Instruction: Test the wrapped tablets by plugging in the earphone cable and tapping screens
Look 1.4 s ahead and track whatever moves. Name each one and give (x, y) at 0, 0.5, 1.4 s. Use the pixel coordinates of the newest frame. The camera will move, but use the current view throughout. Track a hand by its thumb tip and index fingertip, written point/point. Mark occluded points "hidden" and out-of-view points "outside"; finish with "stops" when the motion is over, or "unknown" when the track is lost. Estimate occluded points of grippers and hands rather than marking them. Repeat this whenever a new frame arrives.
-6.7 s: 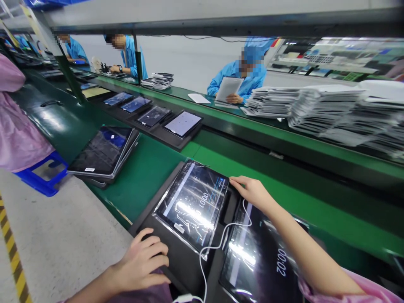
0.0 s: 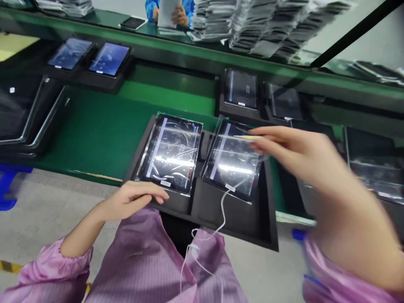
left hand: (152, 196)/(169, 198) (152, 134)/(156, 122) (159, 131)/(160, 121)

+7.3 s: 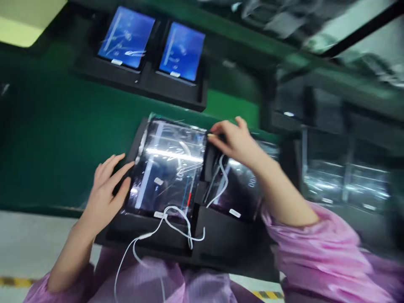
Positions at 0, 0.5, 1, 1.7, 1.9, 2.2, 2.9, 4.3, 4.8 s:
white earphone cable: (183, 221) (181, 221) (181, 221) (173, 216) (184, 201) (178, 206) (187, 204) (184, 201) (184, 201)
black foam tray with tablets: (312, 109) (312, 109) (312, 109) (312, 109) (312, 109) (312, 109) (312, 109) (312, 109) (335, 107)
plastic-wrapped tablet: (168, 170) (162, 172) (162, 173) (122, 168) (130, 174) stops
plastic-wrapped tablet: (240, 181) (240, 181) (240, 181) (240, 181) (240, 181) (240, 181) (219, 174) (236, 170) (236, 170)
left hand: (126, 179)/(135, 163) (132, 164)/(145, 143) (133, 166)/(145, 142) (89, 166)/(95, 149) (115, 166)/(116, 139) (194, 153)/(189, 133) (201, 150)/(197, 129) unknown
right hand: (208, 137)/(207, 133) (210, 131)/(203, 132) (210, 130)/(206, 133) (287, 156)/(276, 153) (266, 140)/(259, 138) (262, 138)/(254, 137) (263, 138)/(250, 137) (396, 220)/outside unknown

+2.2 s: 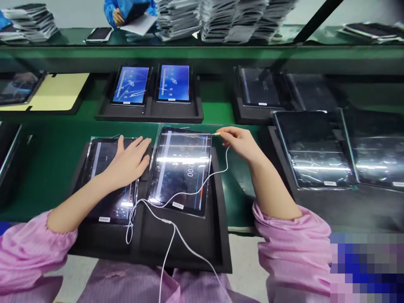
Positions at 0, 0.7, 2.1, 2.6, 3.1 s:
black foam tray with tablets: (283, 97) (283, 97) (283, 97) (290, 91) (304, 81)
plastic-wrapped tablet: (182, 170) (180, 170) (185, 162) stops
left hand: (147, 154)/(149, 141) (158, 151)/(161, 137) unknown
right hand: (217, 134)/(216, 134) (215, 133)/(211, 135) (401, 194)/outside unknown

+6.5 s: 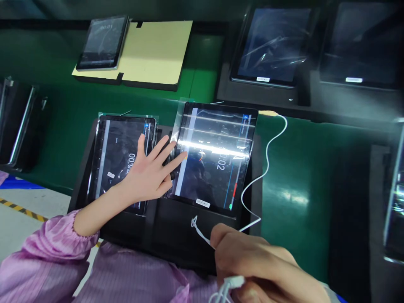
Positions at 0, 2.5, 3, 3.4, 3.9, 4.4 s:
white earphone cable: (246, 206) (226, 241) (226, 241) (226, 241) (237, 224) (233, 233)
black foam tray: (161, 198) hidden (149, 188) (154, 191) (162, 189) (161, 195)
black foam tray with tablets: (312, 63) hidden hidden outside stops
plastic-wrapped tablet: (121, 164) hidden (110, 164) (120, 164) (127, 166) (123, 166)
plastic-wrapped tablet: (211, 157) hidden (200, 155) (202, 155) (213, 159) (209, 161)

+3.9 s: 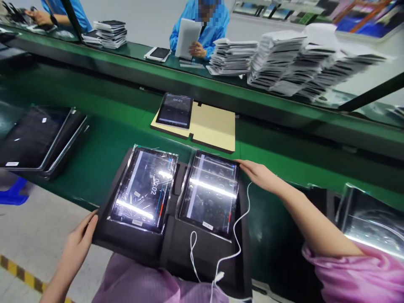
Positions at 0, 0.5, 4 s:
white earphone cable: (235, 248) (232, 257) (184, 280)
black foam tray: (172, 215) (171, 219) (218, 140)
yellow foam tray with tablet: (194, 122) (194, 122) (221, 237)
plastic-wrapped tablet: (145, 189) (144, 188) (199, 125)
plastic-wrapped tablet: (210, 194) (207, 195) (246, 137)
left hand: (95, 217)/(99, 213) (127, 238)/(144, 234) (140, 182)/(153, 193)
right hand: (238, 166)/(232, 166) (235, 170)/(238, 173) (258, 265)/(262, 280)

